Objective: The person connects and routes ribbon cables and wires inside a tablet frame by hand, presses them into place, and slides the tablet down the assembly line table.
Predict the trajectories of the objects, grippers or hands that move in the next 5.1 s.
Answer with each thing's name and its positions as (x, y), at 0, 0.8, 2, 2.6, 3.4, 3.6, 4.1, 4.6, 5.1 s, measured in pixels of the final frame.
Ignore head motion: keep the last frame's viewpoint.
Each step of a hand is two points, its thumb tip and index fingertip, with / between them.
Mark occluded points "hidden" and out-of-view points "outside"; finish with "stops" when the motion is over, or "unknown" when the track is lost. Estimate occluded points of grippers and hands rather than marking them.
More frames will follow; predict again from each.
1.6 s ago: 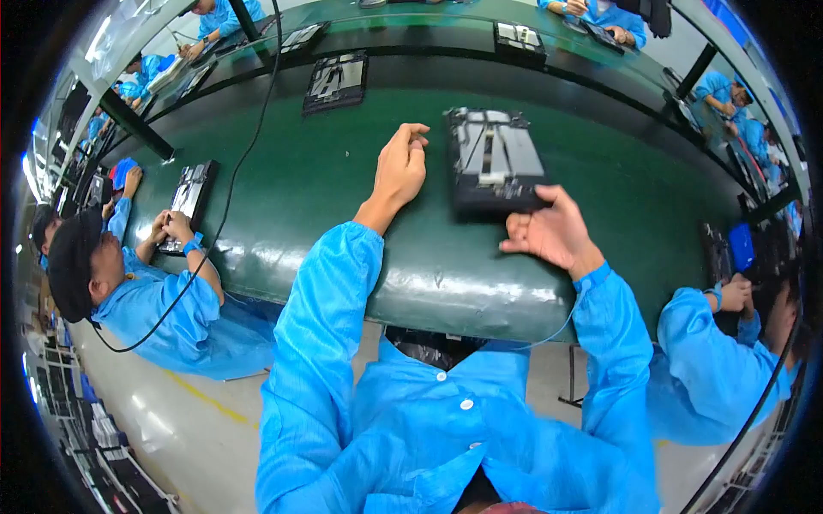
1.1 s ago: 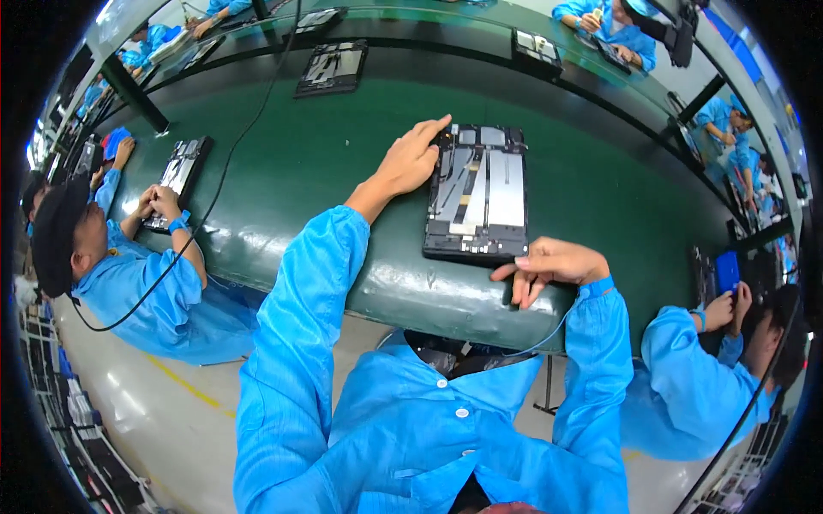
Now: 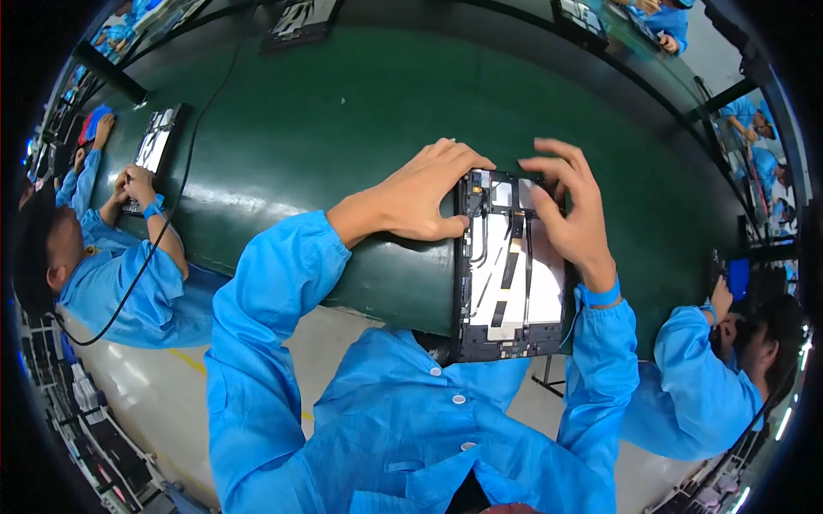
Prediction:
open black tablet frame with ribbon cables: (511, 265) (510, 282) stops
left hand: (457, 223)/(490, 167) (461, 239)/(487, 188) (476, 230)/(492, 189) (477, 230)/(495, 188) (451, 248)/(471, 240) (448, 256)/(473, 246) (442, 260)/(471, 245) (450, 254)/(471, 243) (458, 265)/(471, 243)
right hand: (538, 192)/(530, 168) (524, 226)/(527, 215) (512, 238)/(523, 226) (520, 240)/(529, 232) (515, 262)/(526, 251) (517, 265)/(527, 255) (519, 270)/(528, 258) (517, 267)/(533, 259) (514, 266)/(530, 258)

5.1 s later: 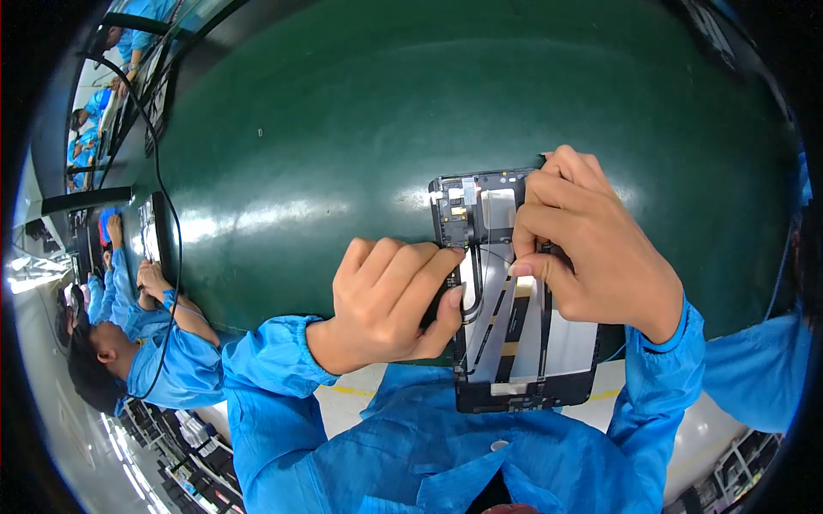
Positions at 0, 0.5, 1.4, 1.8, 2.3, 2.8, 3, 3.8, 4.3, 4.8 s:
left hand: (443, 285)/(451, 253) (457, 285)/(458, 247) (482, 273)/(508, 251) (521, 339)/(566, 293) (529, 307)/(524, 273) (543, 295)/(545, 276) (547, 307)/(548, 274) (543, 314)/(548, 288) (546, 312)/(547, 284) (539, 308)/(543, 282)
right hand: (522, 266)/(541, 254) (543, 225)/(556, 217) (582, 216)/(579, 197) (592, 222)/(572, 183) (594, 223)/(570, 181) (594, 226)/(569, 188) (591, 226)/(568, 188) (575, 183)/(574, 162) (546, 187)/(552, 175) (534, 190)/(539, 169)

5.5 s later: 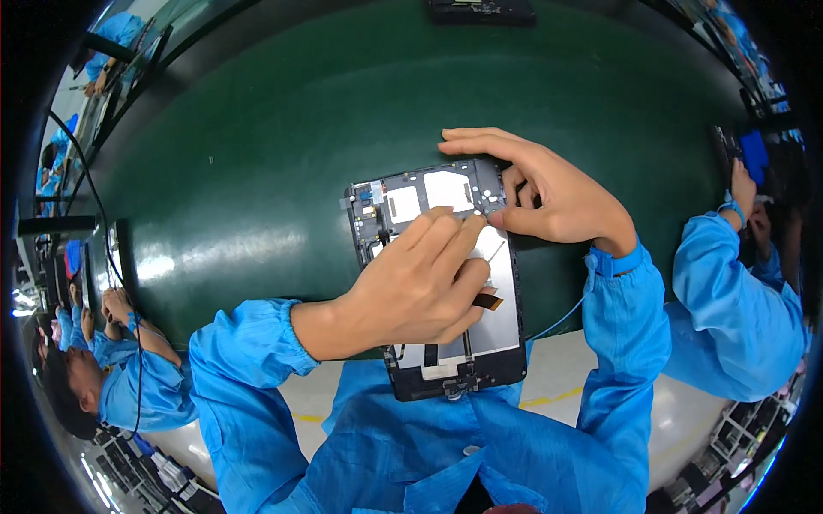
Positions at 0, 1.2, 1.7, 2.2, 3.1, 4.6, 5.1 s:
open black tablet frame with ribbon cables: (444, 279) (446, 274) (464, 267) (455, 270) (449, 273) (444, 279) (440, 278)
left hand: (467, 296)/(457, 271) (397, 388)/(395, 338) (405, 388)/(385, 353) (397, 376)/(391, 339) (389, 350)/(383, 304) (384, 310)/(365, 260) (377, 315)/(367, 261)
right hand: (505, 216)/(449, 154) (473, 278)/(457, 244) (453, 340)/(455, 318) (423, 315)/(424, 289) (425, 283)/(424, 265) (404, 236)/(393, 227) (397, 224)/(383, 214)

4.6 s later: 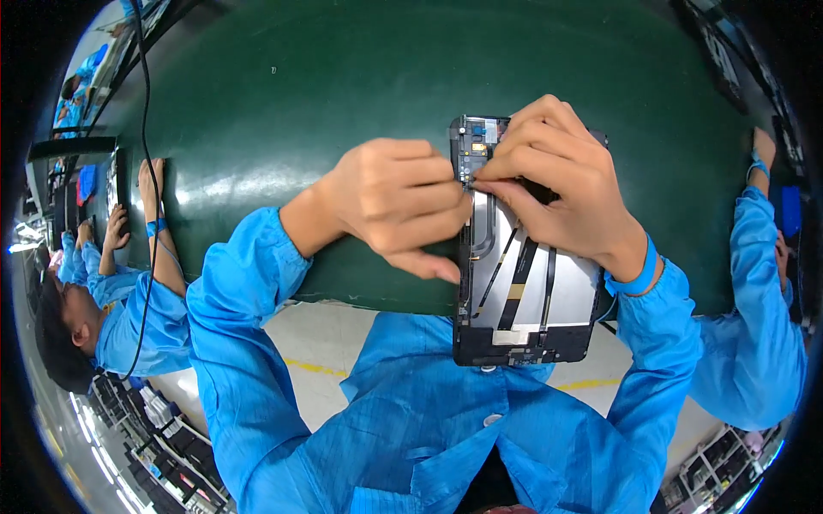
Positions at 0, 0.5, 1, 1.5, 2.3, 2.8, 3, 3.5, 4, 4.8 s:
open black tablet frame with ribbon cables: (527, 244) (524, 242) (525, 241) (523, 241) (519, 229) (520, 228) (521, 228) (519, 229) (522, 225) outside
open black tablet frame with ribbon cables: (714, 58) (714, 58) (714, 58) (714, 58) (714, 58) (714, 58) (714, 58) (714, 58) (714, 58) outside
left hand: (458, 265)/(449, 207) (450, 269)/(451, 209) (449, 307)/(454, 238) (461, 246)/(449, 201) (447, 224)/(455, 177) (441, 215)/(455, 168) (443, 215)/(456, 168) (443, 225)/(457, 168) (434, 284)/(461, 201) (421, 80)/(447, 74)
right hand: (496, 190)/(494, 178) (491, 176)/(484, 161) (492, 182)/(486, 167) (493, 176)/(486, 162) (494, 164)/(484, 151) (492, 163)/(482, 150) (491, 162)/(482, 151) (487, 163)/(480, 150) (569, 97)/(568, 51) (619, 41)/(635, 37)

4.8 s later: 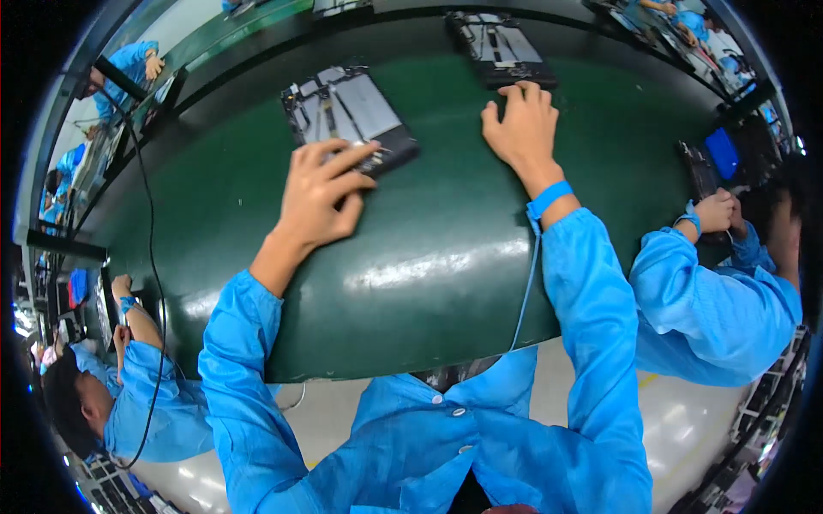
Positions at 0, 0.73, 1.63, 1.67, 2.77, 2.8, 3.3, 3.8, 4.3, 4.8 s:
open black tablet frame with ribbon cables: (347, 122) (311, 80) (293, 87) (292, 87) (237, 116) stops
open black tablet frame with ribbon cables: (499, 49) (492, 41) (489, 40) (489, 40) (433, 159) (430, 157) (454, 171) (448, 287) (431, 300) (425, 300)
left hand: (347, 195)/(363, 186) (300, 153)/(298, 119) (302, 155)/(304, 131) (302, 155)/(304, 131) (355, 183)/(351, 144) (363, 192)/(354, 145) (418, 264)/(423, 219) (394, 278)/(408, 256) (386, 288)/(407, 225) (386, 299)/(411, 222)
right hand: (490, 106)/(503, 95) (447, 90)/(479, 54) (451, 87)/(474, 48) (450, 89)/(472, 48) (421, 214)/(416, 202) (437, 193)/(433, 183) (476, 108)/(479, 88) (438, 205)/(440, 196) (442, 214)/(456, 208) (438, 220)/(459, 217)

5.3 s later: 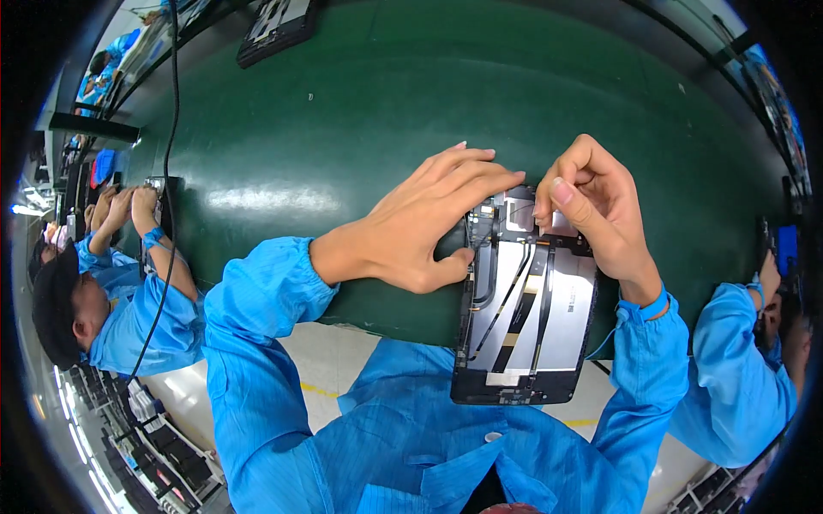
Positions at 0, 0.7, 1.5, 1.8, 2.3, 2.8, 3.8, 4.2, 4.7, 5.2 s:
left hand: (452, 256)/(516, 176) (458, 250)/(516, 176) (473, 238)/(510, 180) (464, 247)/(513, 179) (453, 265)/(479, 246) (463, 272)/(480, 251) (469, 258)/(471, 242) (501, 282)/(524, 269) (524, 306)/(555, 276) (519, 305)/(554, 266)
right hand: (553, 186)/(561, 189) (537, 186)/(549, 190) (514, 224)/(537, 225) (520, 215)/(544, 219) (517, 236)/(546, 234) (515, 240)/(543, 238) (545, 224)/(574, 219) (575, 240)/(590, 235) (587, 244)/(594, 233) (586, 247)/(590, 236)

